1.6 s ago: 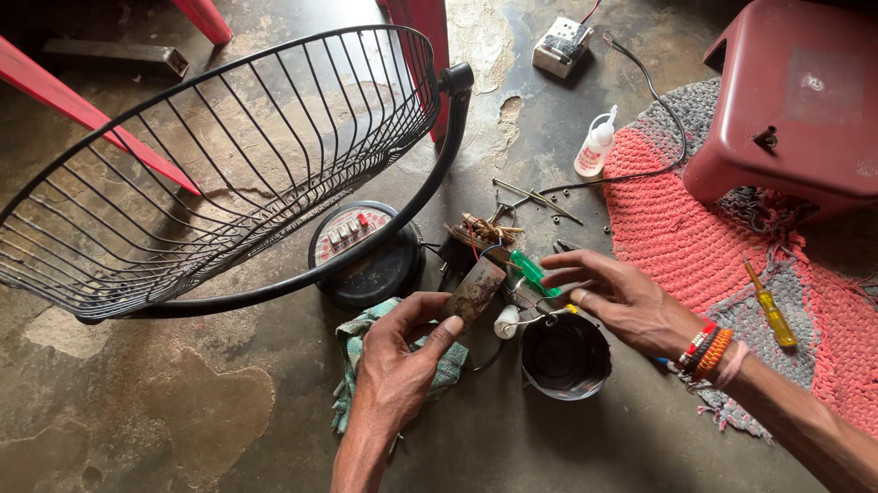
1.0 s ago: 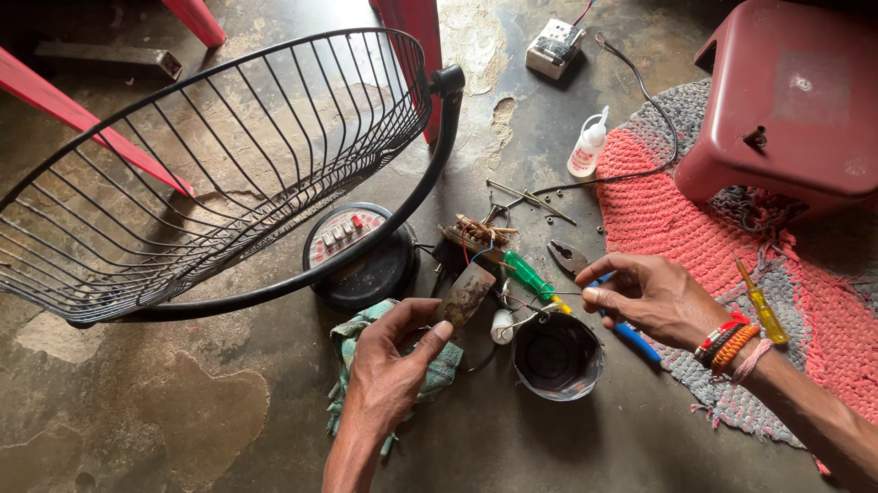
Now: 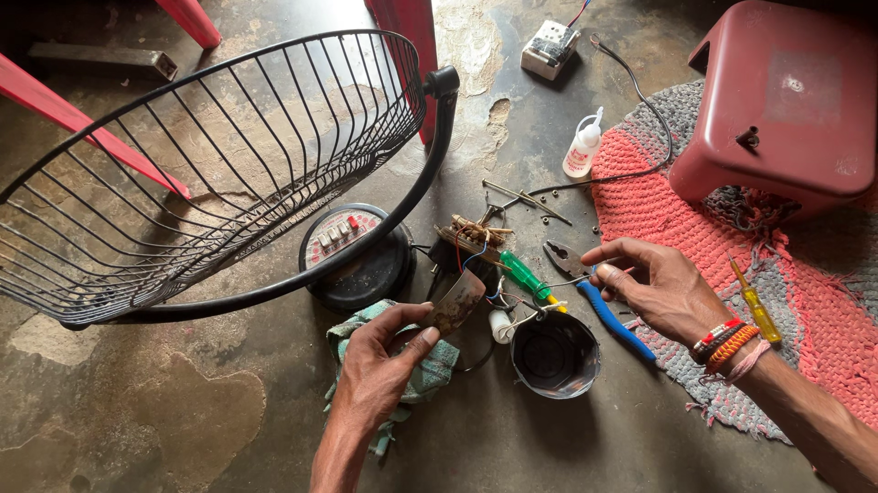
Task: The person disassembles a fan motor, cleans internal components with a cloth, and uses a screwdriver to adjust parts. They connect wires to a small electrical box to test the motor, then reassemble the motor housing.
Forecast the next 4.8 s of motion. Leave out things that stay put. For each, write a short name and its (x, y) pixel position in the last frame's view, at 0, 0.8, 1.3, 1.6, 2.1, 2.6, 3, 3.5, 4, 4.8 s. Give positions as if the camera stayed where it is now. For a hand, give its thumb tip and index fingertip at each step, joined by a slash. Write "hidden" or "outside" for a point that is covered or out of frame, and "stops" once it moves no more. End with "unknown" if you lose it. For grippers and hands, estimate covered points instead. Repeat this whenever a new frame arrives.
rusty metal motor end cover: (457, 303) (461, 309) (468, 316) (480, 323) stops
left hand: (438, 334)/(434, 314) (439, 338)/(436, 317) (446, 346)/(445, 326) (469, 351)/(472, 332) (456, 340)/(459, 322) (468, 337)/(471, 320) (461, 333)/(465, 318) stops
right hand: (600, 270)/(588, 263) (601, 270)/(588, 261) (598, 271)/(586, 262) (600, 272)/(587, 263) (603, 274)/(592, 267) (600, 284)/(588, 277) (602, 284)/(588, 281) (605, 283)/(594, 283) (607, 289)/(592, 285) (612, 285)/(590, 279)

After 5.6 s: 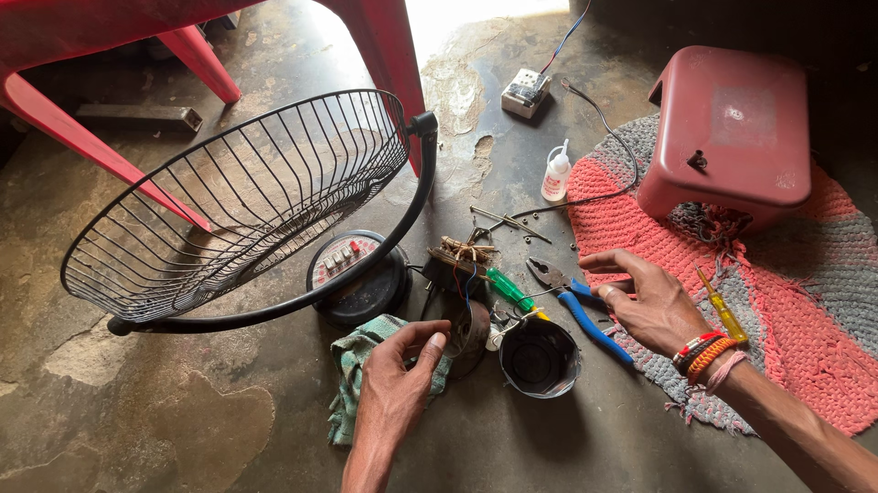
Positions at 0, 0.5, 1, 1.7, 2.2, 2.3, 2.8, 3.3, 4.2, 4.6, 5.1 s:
green striped cloth: (353, 363) (353, 363) (387, 356) (389, 356) (387, 357) (385, 358) (359, 372) (359, 372) (381, 353) (394, 305) (412, 314)
left hand: (442, 336)/(446, 326) (440, 335)/(445, 325) (418, 374)/(402, 337) (405, 376)/(397, 365) (415, 368)/(392, 376) (416, 365)/(392, 377) (424, 334)/(418, 322) (459, 261)/(447, 253) (379, 366)/(382, 331) (381, 311)/(379, 313) (395, 303)/(389, 256)
right hand: (602, 285)/(586, 264) (634, 232)/(584, 257) (656, 305)/(655, 288) (665, 324)/(652, 293) (665, 324)/(653, 292) (664, 322)/(653, 292) (548, 305)/(535, 289) (470, 261)/(484, 257) (456, 300)/(460, 301) (403, 328)/(387, 349) (498, 199)/(495, 209)

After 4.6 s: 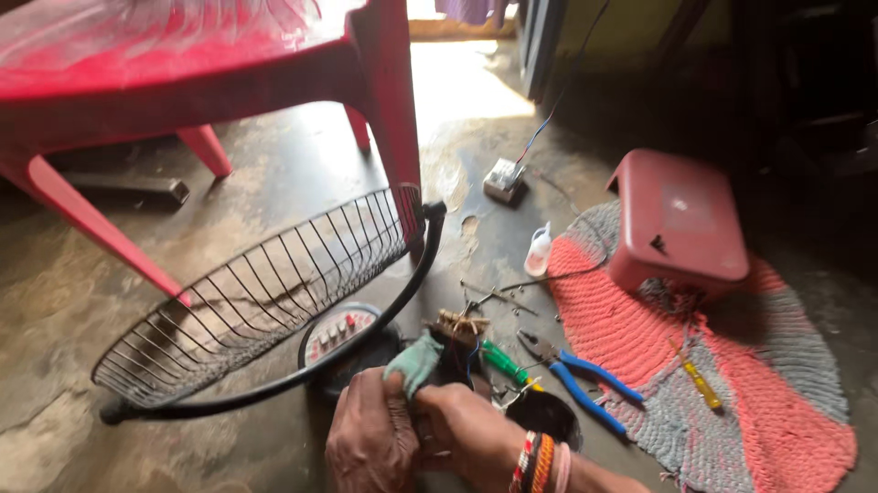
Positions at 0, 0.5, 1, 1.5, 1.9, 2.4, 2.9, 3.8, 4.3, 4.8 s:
green striped cloth: (412, 367) (423, 375) (371, 376) stops
black power cord: (556, 277) (556, 277) (556, 277) (586, 176) (580, 167) (592, 179) (585, 177) (594, 143) (668, 112) (686, 100)
left hand: (398, 373)/(393, 375) (409, 365)/(402, 318) (550, 156)/(532, 145) (524, 101)/(502, 119) (535, 86)/(509, 95) (535, 63)/(512, 88) (539, 50)/(507, 60) (492, 84)/(500, 98) (550, 105)/(542, 105) (542, 93)/(527, 119)
right hand: (412, 390)/(395, 413) (505, 266)/(498, 274) (602, 130)/(607, 124) (555, 179)/(561, 173) (548, 177)/(554, 175) (533, 153)/(536, 152) (536, 147)/(537, 151) (547, 139)/(545, 143) (588, 121)/(577, 134) (593, 103)/(591, 119)

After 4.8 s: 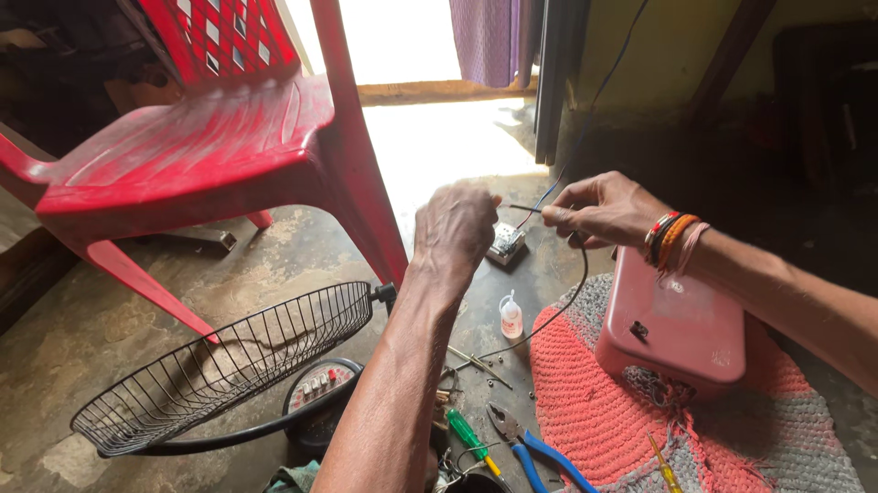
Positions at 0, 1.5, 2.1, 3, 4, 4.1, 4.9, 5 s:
black power cord: (584, 256) (621, 262) (608, 255) (557, 257) (566, 253) (560, 253) (548, 254) (547, 253)
left hand: (495, 199)/(483, 221) (510, 199)/(511, 215) (499, 183)/(468, 192) (444, 114)/(410, 138) (484, 93)/(433, 134) (483, 94)/(431, 139) (507, 194)/(480, 209) (503, 207)/(480, 213)
right hand: (543, 214)/(548, 224) (560, 232)/(563, 234) (557, 219)/(561, 220) (527, 223)/(526, 219) (538, 215)/(541, 208) (533, 220)/(533, 216) (524, 225)/(532, 217) (524, 226)/(530, 221)

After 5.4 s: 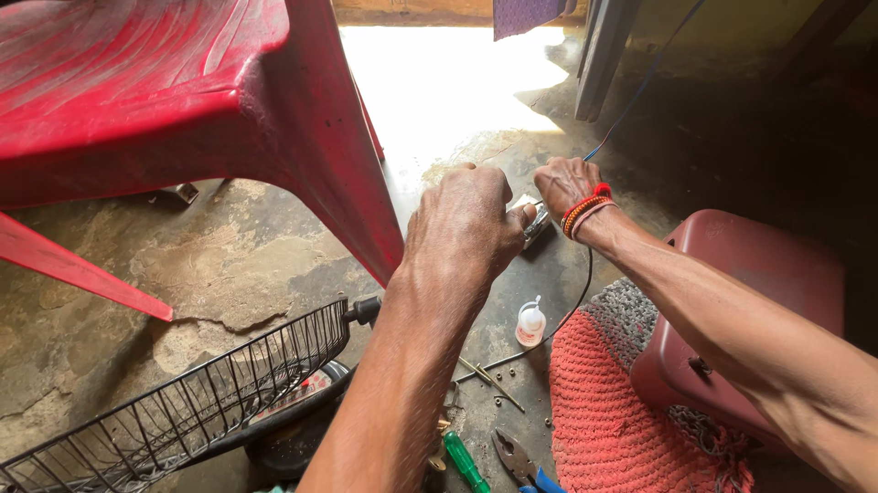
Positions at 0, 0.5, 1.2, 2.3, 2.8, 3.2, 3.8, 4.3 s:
left hand: (534, 218)/(501, 217) (530, 227)/(494, 219) (531, 224)/(497, 214) (505, 245)/(477, 238) (496, 249)/(466, 251) (493, 248)/(465, 246) (518, 240)/(503, 242) (564, 243)/(569, 231)

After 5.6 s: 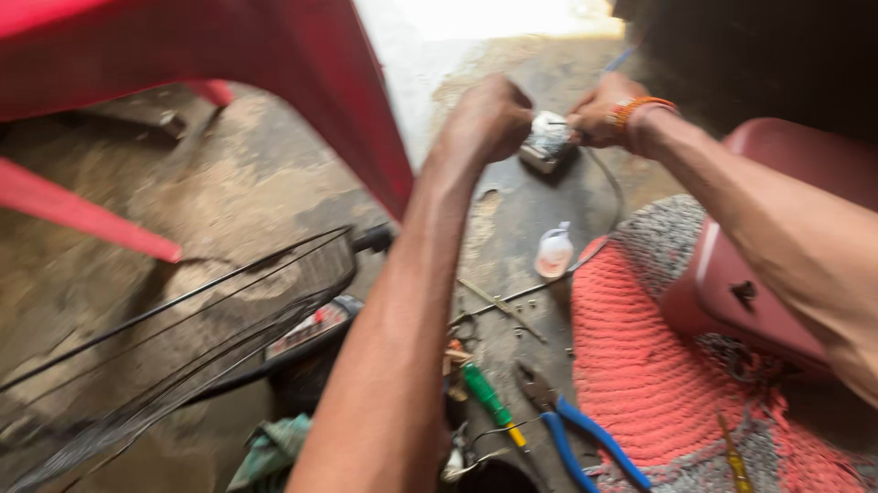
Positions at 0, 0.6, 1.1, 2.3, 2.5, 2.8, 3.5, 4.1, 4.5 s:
black power cord: (613, 185) (621, 186) (627, 187) (688, 201) (674, 252) (713, 198) stops
left hand: (526, 123)/(517, 126) (489, 158)/(485, 155) (515, 170)/(511, 161) (492, 174)/(492, 157) (486, 175)/(485, 164) (477, 192)/(474, 190) (480, 245)/(477, 226) (475, 288)/(476, 267) (458, 365)/(462, 351)

